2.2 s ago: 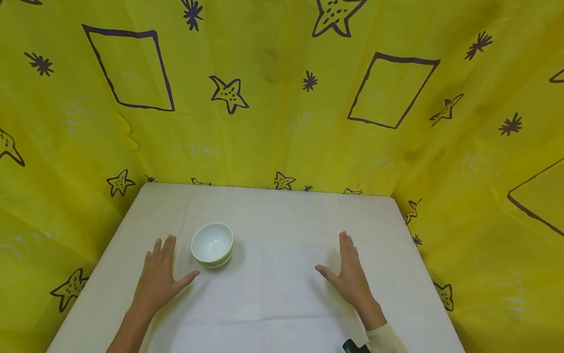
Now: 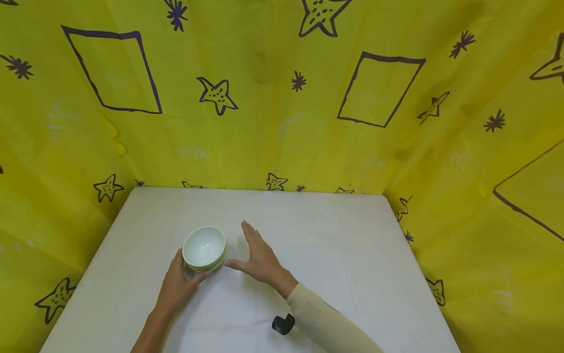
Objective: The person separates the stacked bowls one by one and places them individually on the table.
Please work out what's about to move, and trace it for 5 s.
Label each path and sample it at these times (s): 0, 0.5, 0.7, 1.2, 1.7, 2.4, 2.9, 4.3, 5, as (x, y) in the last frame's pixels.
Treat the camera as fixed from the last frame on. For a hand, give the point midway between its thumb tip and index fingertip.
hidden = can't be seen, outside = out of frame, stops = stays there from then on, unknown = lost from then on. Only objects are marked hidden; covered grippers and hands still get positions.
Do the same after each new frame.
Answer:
white bowl: (204, 247) (204, 247) (204, 247) (205, 247) (204, 247) (204, 247) (208, 242) (248, 236) (250, 243)
right hand: (238, 243) (226, 246) (223, 246) (218, 246) (216, 247) (211, 250) (215, 246) (255, 239) (257, 246)

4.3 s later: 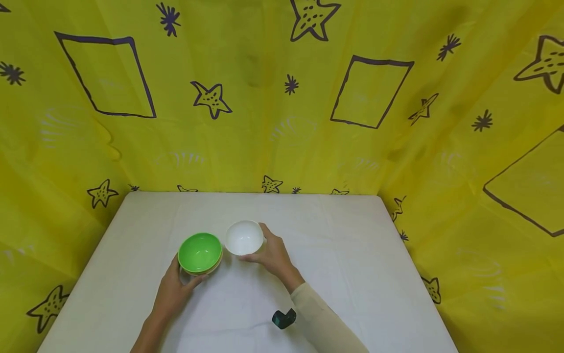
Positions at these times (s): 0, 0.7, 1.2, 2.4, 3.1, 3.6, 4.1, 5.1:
right hand: (250, 241) (253, 249) (253, 249) (233, 239) (206, 252) (208, 253) (205, 257) (207, 250)

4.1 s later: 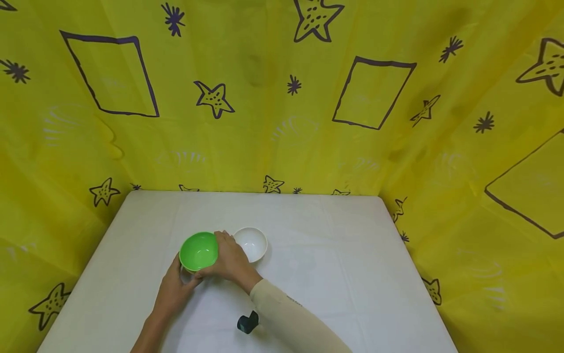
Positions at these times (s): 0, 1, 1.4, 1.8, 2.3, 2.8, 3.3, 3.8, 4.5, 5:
green bowl: (200, 251) (202, 245) (210, 237) (226, 230) (258, 222) (275, 225) (280, 233) (284, 237) (287, 242) (285, 243)
right hand: (207, 256) (209, 249) (219, 239) (234, 232) (264, 226) (281, 228) (285, 236) (290, 241) (292, 247) (295, 247)

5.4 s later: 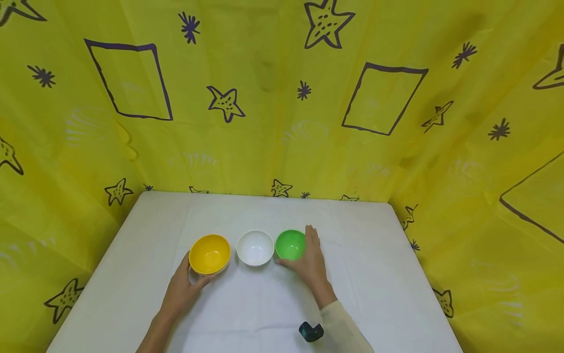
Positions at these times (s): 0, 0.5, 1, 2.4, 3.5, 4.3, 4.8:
yellow bowl: (210, 254) (210, 254) (210, 254) (208, 254) (207, 254) (209, 249) (234, 237)
white bowl: (211, 275) (211, 275) hidden hidden hidden (200, 271) (209, 257)
right hand: (296, 243) (253, 244) (226, 248) (217, 256) (214, 255) (217, 248) (242, 237)

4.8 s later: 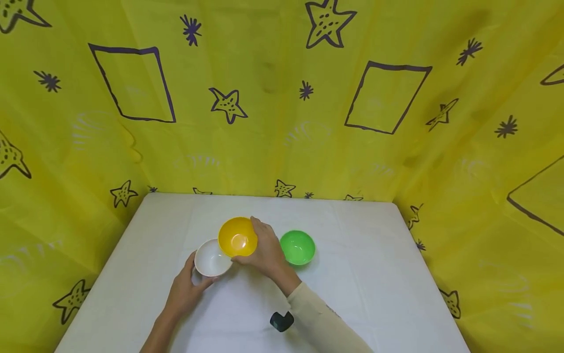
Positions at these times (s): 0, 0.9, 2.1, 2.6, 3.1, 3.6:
yellow bowl: (238, 238) (286, 226) (337, 239) (337, 245) stops
right hand: (245, 238) (294, 228) (346, 240) (346, 248) stops

